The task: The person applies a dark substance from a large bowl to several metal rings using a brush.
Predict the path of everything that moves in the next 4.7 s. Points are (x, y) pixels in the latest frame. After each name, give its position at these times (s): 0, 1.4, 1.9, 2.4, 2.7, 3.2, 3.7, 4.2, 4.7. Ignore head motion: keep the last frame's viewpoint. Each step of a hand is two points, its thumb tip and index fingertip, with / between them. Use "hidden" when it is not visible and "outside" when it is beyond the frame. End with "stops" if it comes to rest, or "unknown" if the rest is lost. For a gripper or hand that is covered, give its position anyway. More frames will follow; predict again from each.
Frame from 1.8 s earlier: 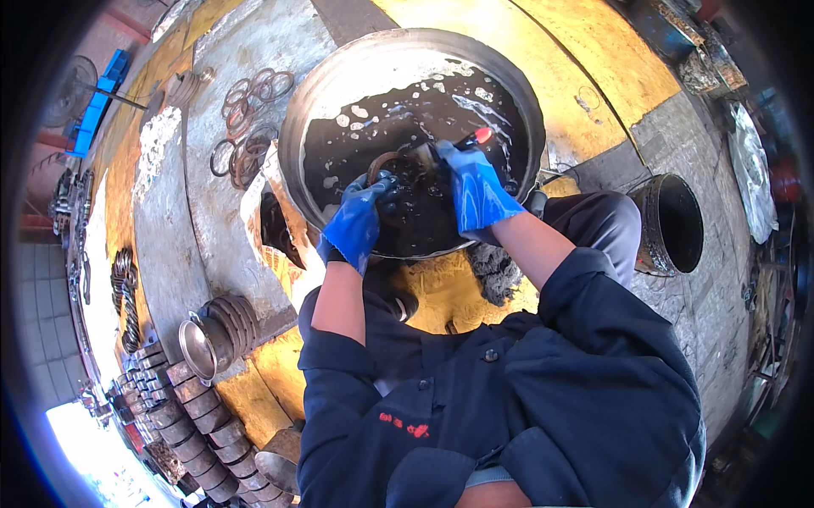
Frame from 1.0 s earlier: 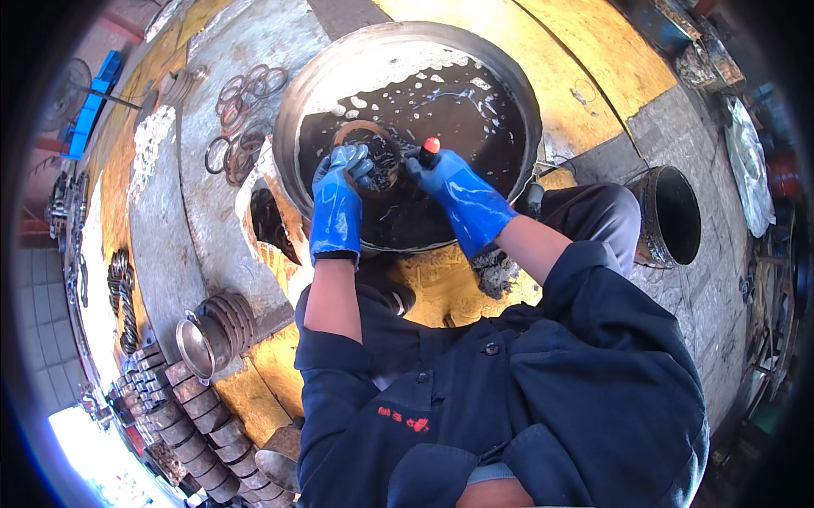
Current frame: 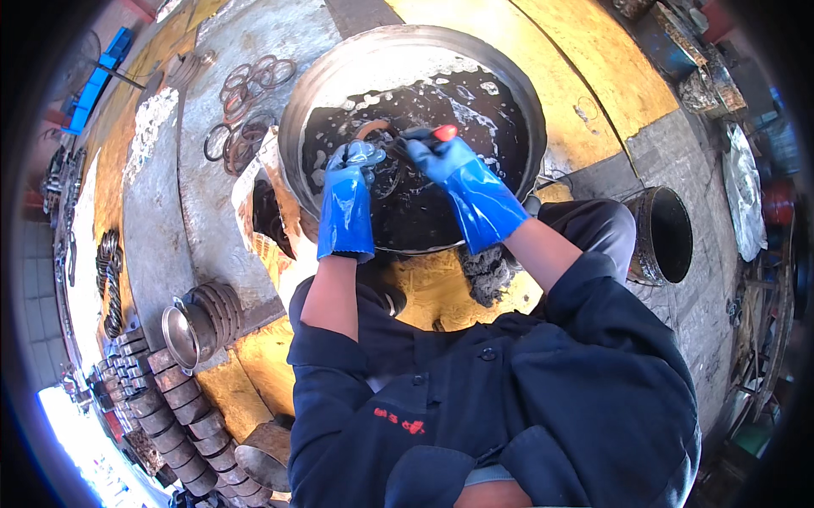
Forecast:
paint brush with red-tipped black handle: (420, 141) (444, 177) (455, 163) (446, 178) (462, 162) (428, 158) (422, 179) (421, 166) (428, 169)
flat copper-brown metal ring: (375, 157) (412, 154) (403, 146) (421, 178) (385, 171) (389, 159) (397, 161) (392, 166) (400, 166)
left hand: (365, 152)/(365, 143) (397, 144)/(405, 146) (355, 141)/(376, 142) (425, 185)/(421, 165) (379, 152)/(383, 152) (383, 141)/(388, 139) (387, 150)/(391, 152) (389, 156)/(391, 156) (390, 158)/(395, 155)
right hand: (408, 144)/(404, 137) (436, 173)/(425, 178) (444, 163)/(441, 172) (447, 179)/(444, 169) (455, 169)/(453, 163) (422, 168)/(419, 163) (412, 185)/(411, 180) (425, 173)/(409, 155) (420, 167)/(409, 171)

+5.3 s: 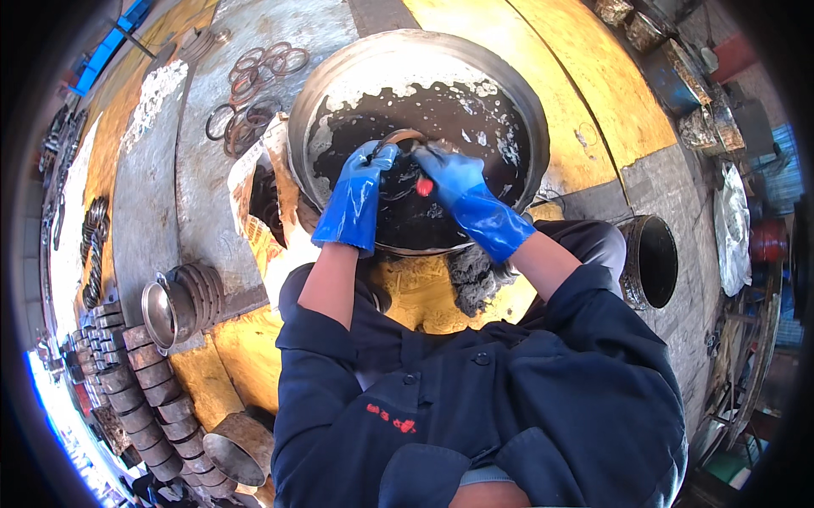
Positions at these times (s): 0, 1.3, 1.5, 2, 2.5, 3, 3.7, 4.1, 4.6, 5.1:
paint brush with red-tipped black handle: (425, 170) (462, 159) (484, 154) (484, 151) (498, 185) (488, 192) (481, 204) (472, 213) stops
flat copper-brown metal ring: (402, 161) (385, 146) (402, 151) (447, 154) (450, 164) (306, 71) (220, 81) stops
left hand: (392, 149)/(398, 151) (339, 135)/(357, 134) (358, 135)/(376, 136) (418, 166)/(420, 171) (423, 173)/(423, 176) (317, 88)/(323, 87) (383, 132)/(359, 126) (380, 109)/(369, 110) (427, 96)/(410, 102) (441, 103)/(431, 111)
right hand: (427, 171)/(418, 149) (464, 161)/(460, 153) (485, 146)/(484, 142) (489, 145)/(477, 147) (490, 184)/(489, 169) (484, 189)/(486, 177) (479, 203)/(485, 186) (473, 216)/(477, 191) (478, 207)/(484, 193) (473, 208)/(479, 194)

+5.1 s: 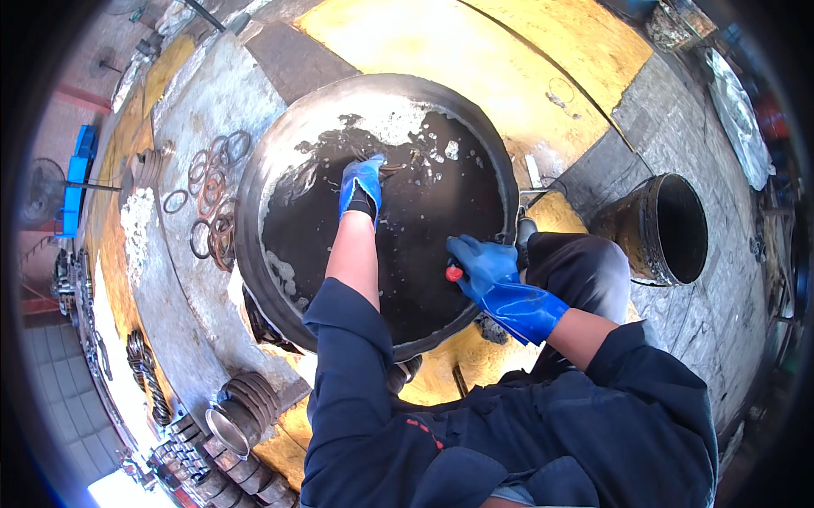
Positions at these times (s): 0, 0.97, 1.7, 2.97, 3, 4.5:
paint brush with red-tipped black handle: (454, 271) (338, 280) (413, 216) (391, 264) (393, 264) (393, 280)
grooved copper-brown metal ring: (385, 170) (358, 250) (345, 260) (329, 261) (331, 261) (337, 253)
left hand: (383, 152)/(380, 161) (335, 277)/(338, 260) (329, 269)/(331, 259) (303, 252)/(308, 244) (303, 253)/(307, 245) (318, 249)/(319, 237)
right hand: (457, 266)/(458, 250) (336, 287)/(323, 270) (398, 217)/(396, 223) (387, 267)/(395, 268) (387, 271)/(396, 272) (391, 283)/(385, 285)

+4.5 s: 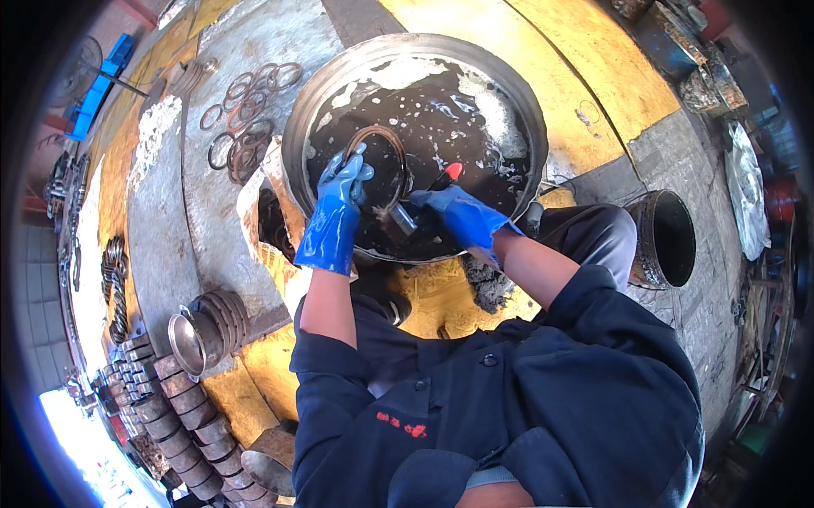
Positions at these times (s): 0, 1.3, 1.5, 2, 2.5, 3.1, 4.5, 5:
paint brush with red-tipped black handle: (422, 199) (417, 183) (437, 179) (460, 162) (454, 167) (434, 140) (431, 190) (431, 160)
grooved copper-brown metal ring: (375, 166) (388, 170) (384, 157) (399, 151) (415, 170) (386, 175) (377, 158) (394, 163)
left hand: (361, 156)/(362, 149) (380, 165)/(384, 154) (359, 150)/(366, 143) (368, 154)/(367, 147) (405, 181)/(407, 169) (375, 157)/(375, 154) (364, 153)/(360, 143) (384, 157)/(385, 145)
right hand: (422, 199)/(412, 205) (413, 184)/(409, 186) (433, 179)/(428, 182) (440, 169)/(443, 165) (440, 176)/(440, 171) (431, 142)/(426, 139) (430, 183)/(429, 182) (424, 167)/(424, 162)

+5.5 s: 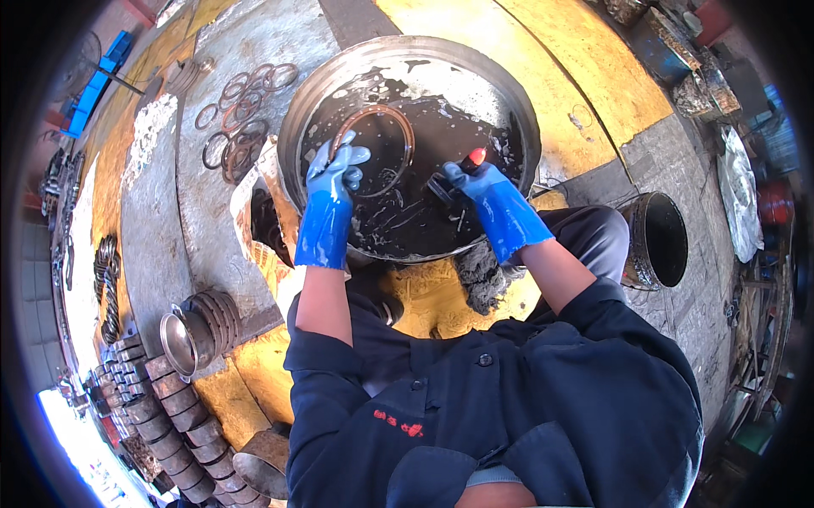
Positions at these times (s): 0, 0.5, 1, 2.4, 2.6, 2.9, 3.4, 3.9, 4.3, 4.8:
paint brush with red-tipped black handle: (454, 175) (445, 174) (444, 161) (426, 141) (428, 168) (423, 172) (414, 188) (411, 181) (427, 169) (416, 192)
grooved copper-brown metal ring: (374, 151) (404, 177) (374, 187) (371, 165) (367, 162) (377, 163) (390, 168) (389, 167) (389, 169) (381, 163)
left hand: (348, 145)/(352, 137) (382, 167)/(367, 134) (371, 174)/(367, 167) (353, 156)/(353, 147) (352, 153)/(352, 144) (364, 157)/(362, 145) (380, 163)/(383, 151) (380, 162)/(381, 150) (380, 162)/(381, 151) (367, 157)/(367, 145)
right hand: (445, 169)/(443, 173) (440, 177)/(440, 171) (443, 167)/(435, 159) (425, 142)/(418, 136) (425, 163)/(424, 162) (412, 172)/(409, 171) (411, 182)/(408, 182) (414, 184)/(410, 176) (423, 177)/(424, 165) (414, 189)/(407, 186)

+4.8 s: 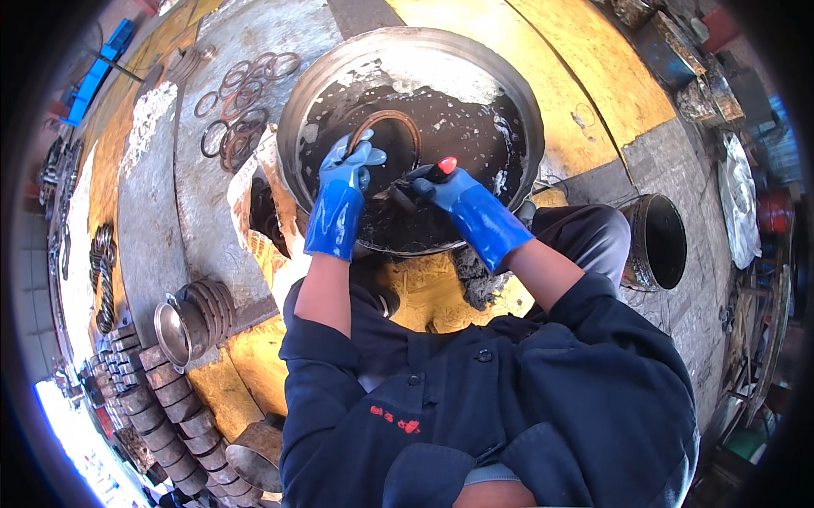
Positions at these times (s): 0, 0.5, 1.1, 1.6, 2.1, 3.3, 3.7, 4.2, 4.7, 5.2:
paint brush with red-tipped black handle: (417, 183) (446, 148) (442, 145) (482, 150) (430, 177) (430, 155) (401, 180) (416, 174) (456, 149) (426, 115)
grooved copper-brown metal ring: (383, 152) (368, 166) (375, 149) (411, 163) (377, 166) (383, 184) (374, 193) (375, 153) (374, 161) (383, 159)
left hand: (370, 146)/(369, 134) (344, 152)/(347, 144) (356, 139)/(358, 130) (408, 171)/(412, 159) (378, 167)/(362, 157) (365, 187)/(369, 178) (353, 191)/(357, 171) (346, 148)/(351, 143) (336, 144)/(343, 143) (355, 142)/(360, 141)
right hand: (415, 180)/(409, 177) (445, 148)/(443, 140) (435, 144)/(437, 141) (477, 147)/(477, 142) (426, 175)/(423, 172) (424, 157)/(427, 165) (401, 175)/(389, 185) (412, 166)/(400, 171) (453, 144)/(450, 152) (424, 116)/(416, 115)

